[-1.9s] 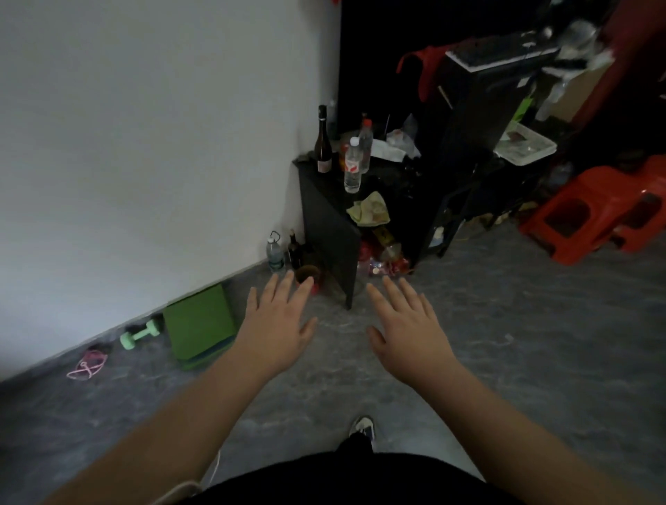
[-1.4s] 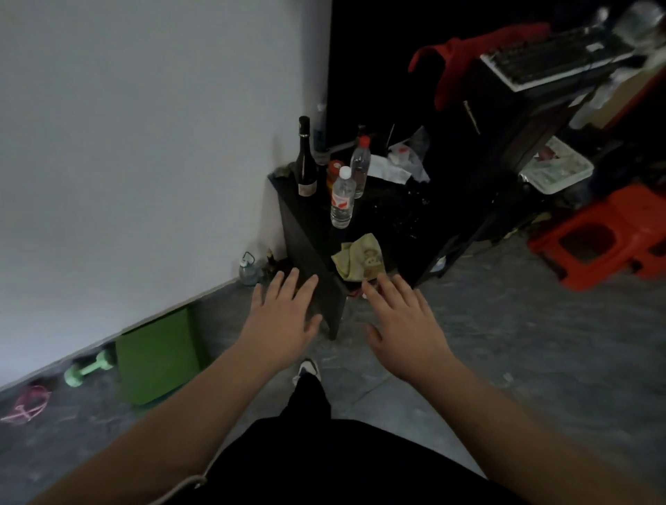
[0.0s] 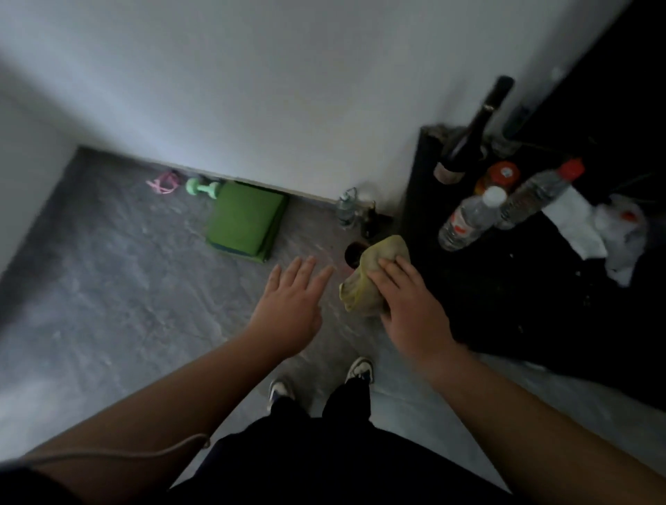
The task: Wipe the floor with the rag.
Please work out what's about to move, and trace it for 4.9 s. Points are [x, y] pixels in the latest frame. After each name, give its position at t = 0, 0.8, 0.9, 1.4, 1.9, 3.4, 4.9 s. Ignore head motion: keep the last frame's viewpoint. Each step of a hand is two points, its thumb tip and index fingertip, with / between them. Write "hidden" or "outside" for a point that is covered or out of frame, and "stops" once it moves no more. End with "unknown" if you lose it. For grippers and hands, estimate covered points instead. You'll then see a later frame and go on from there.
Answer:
yellow-green rag: [371, 275] outside outside outside outside outside outside
left hand: [318, 307]/[327, 262] outside outside outside outside outside outside
right hand: [382, 312]/[371, 270] outside outside outside outside outside outside

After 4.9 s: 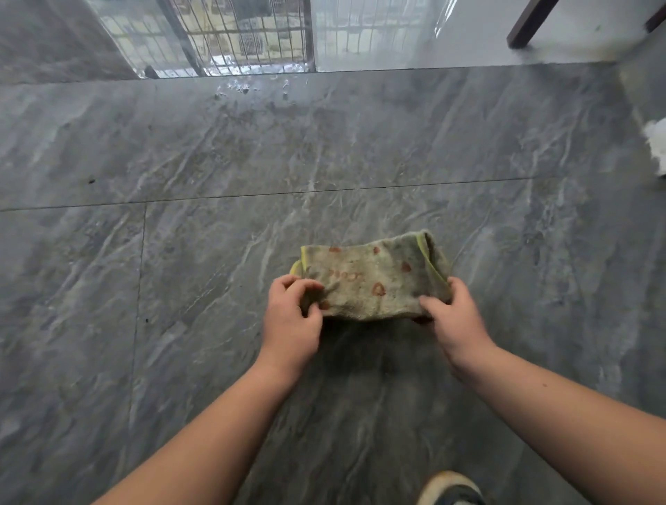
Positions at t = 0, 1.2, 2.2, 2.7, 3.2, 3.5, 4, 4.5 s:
yellow-green rag: [371, 278] [386, 306] [410, 279] [407, 301] [529, 212] [534, 206] [415, 292] [328, 337]
left hand: [311, 305]/[320, 290] [386, 316]/[390, 281] [411, 285]/[423, 255] [400, 311]/[417, 283] [528, 215]/[546, 195] [531, 208]/[549, 187] [408, 302]/[420, 271] [316, 358]/[319, 320]
right hand: [419, 299]/[427, 281] [396, 320]/[405, 286] [417, 295]/[434, 265] [418, 317]/[437, 289] [541, 222]/[560, 203] [544, 214]/[565, 194] [423, 304]/[442, 275] [334, 357]/[338, 314]

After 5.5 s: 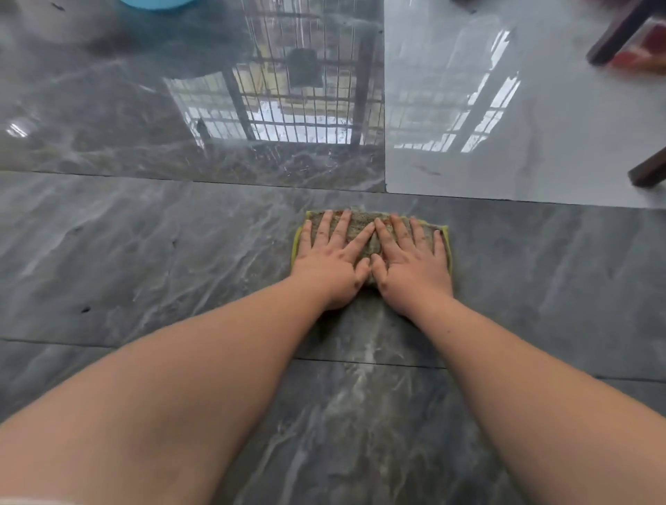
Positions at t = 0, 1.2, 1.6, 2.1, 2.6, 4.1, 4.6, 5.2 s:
yellow-green rag: [371, 249] outside [254, 325] [257, 238] [239, 362] [137, 246] [131, 336] outside
left hand: [368, 255]/[369, 219] outside [243, 335]/[246, 291] [247, 246]/[251, 210] [227, 375]/[229, 326] [126, 259]/[128, 219] [123, 346]/[126, 301] outside
right hand: [375, 254]/[381, 220] outside [252, 334]/[261, 288] [256, 242]/[265, 208] [230, 375]/[242, 323] [119, 260]/[137, 219] [113, 355]/[132, 302] outside

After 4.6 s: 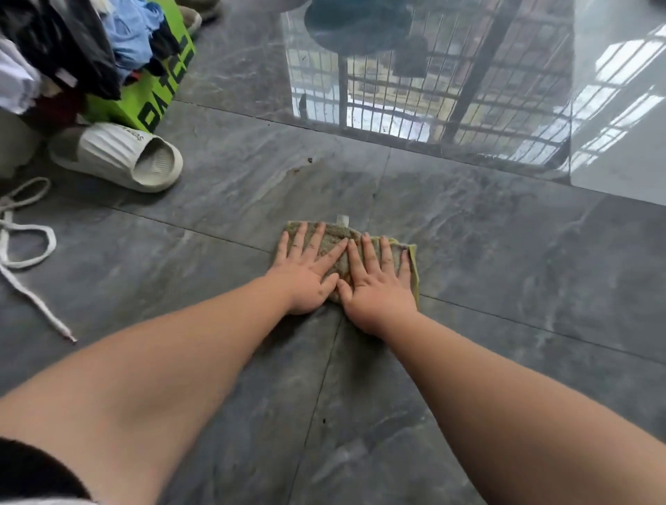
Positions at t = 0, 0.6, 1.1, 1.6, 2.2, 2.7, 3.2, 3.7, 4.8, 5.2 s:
yellow-green rag: [348, 264] [427, 492] outside [478, 350] [562, 311] [443, 332] [441, 328] [487, 178] [432, 189] [380, 132]
left hand: [337, 272]/[343, 236] outside/[408, 446] outside [465, 352]/[467, 309] [552, 311]/[556, 272] [426, 335]/[430, 291] [431, 342]/[432, 303] [483, 183]/[493, 153] [429, 203]/[434, 171] [376, 139]/[377, 112]
right hand: [340, 275]/[353, 237] outside/[435, 464] outside [478, 365]/[486, 321] [565, 315]/[581, 280] [438, 345]/[449, 302] [447, 355]/[452, 314] [491, 185]/[503, 158] [433, 208]/[437, 183] [381, 135]/[384, 111]

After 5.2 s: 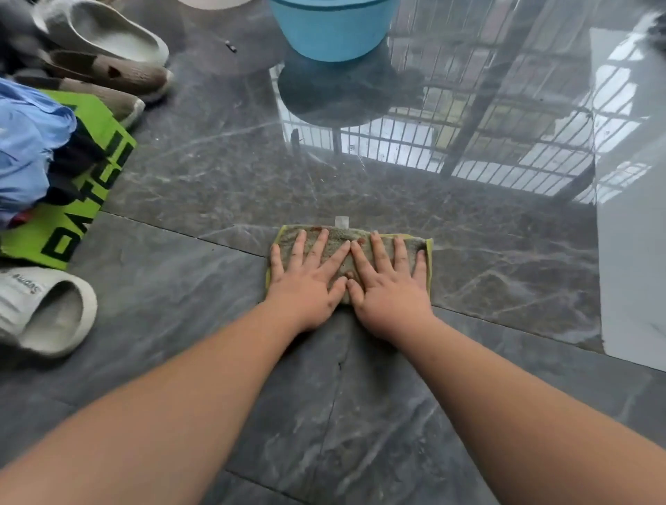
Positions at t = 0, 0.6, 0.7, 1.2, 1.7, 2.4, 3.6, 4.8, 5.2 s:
yellow-green rag: [350, 267] [347, 244] [353, 271] [406, 415] [424, 389] [492, 341] [504, 148] [425, 220] [418, 218]
left hand: [344, 276]/[345, 239] [344, 257]/[341, 222] [349, 282]/[348, 244] [400, 435]/[399, 380] [423, 402]/[424, 354] [493, 358]/[487, 315] [490, 149]/[500, 128] [420, 232]/[417, 197] [396, 249]/[404, 204]
right hand: [349, 277]/[355, 239] [348, 255]/[352, 218] [355, 283]/[359, 242] [408, 445]/[416, 386] [433, 409]/[435, 361] [499, 355]/[506, 306] [504, 153]/[524, 132] [439, 235]/[444, 209] [432, 260]/[426, 212]

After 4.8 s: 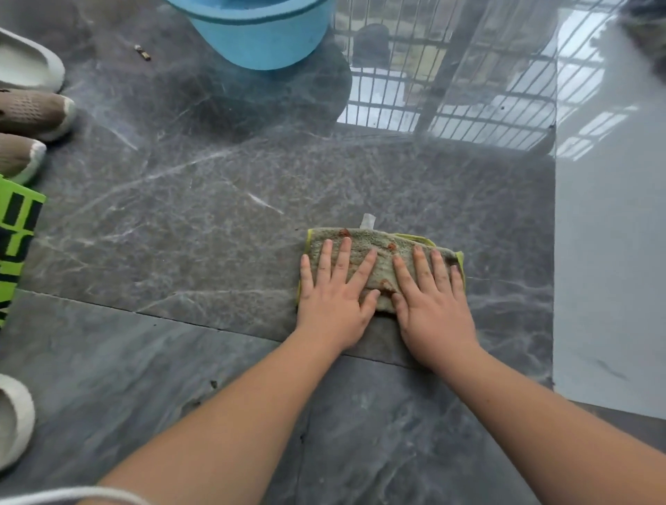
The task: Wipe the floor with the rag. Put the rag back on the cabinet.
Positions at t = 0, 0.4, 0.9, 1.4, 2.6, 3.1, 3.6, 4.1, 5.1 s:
yellow-green rag: [381, 273] [373, 273] [374, 269] [367, 262] hidden hidden hidden hidden hidden
left hand: [376, 289]/[371, 247] [351, 312]/[356, 260] [366, 308]/[364, 245] [363, 284]/[360, 238] unknown
right hand: [395, 291]/[401, 255] [390, 316]/[382, 262] [390, 294]/[394, 238] [372, 288]/[384, 243] unknown

